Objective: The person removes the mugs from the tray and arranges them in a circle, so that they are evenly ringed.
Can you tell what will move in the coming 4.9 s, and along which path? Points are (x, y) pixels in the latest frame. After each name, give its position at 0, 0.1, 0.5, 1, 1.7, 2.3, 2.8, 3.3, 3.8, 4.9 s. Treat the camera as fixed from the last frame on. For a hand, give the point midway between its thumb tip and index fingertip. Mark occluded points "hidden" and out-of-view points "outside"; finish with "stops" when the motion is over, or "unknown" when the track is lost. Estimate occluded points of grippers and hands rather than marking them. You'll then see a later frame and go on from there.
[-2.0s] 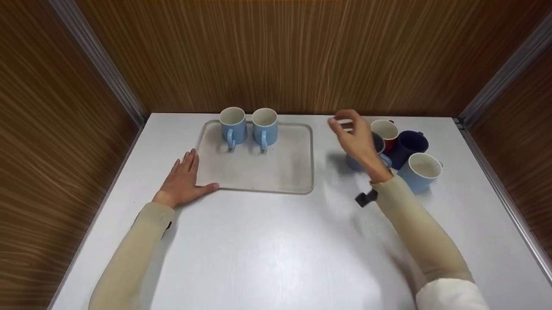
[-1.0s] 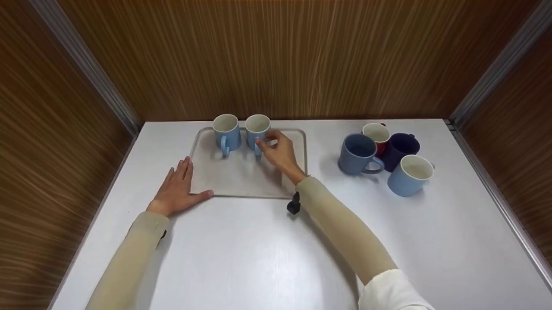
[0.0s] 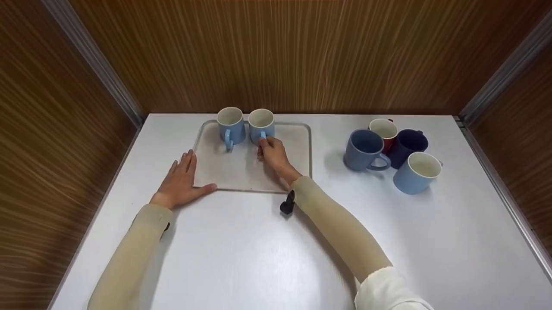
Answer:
light blue mug: (261, 126) (261, 126) (268, 130) (277, 135) (311, 151) (338, 170) (358, 179) (369, 179) (369, 177) (360, 178)
right hand: (264, 140) (266, 140) (276, 140) (293, 147) (334, 165) (364, 182) (385, 190) (395, 190) (393, 179) (362, 144)

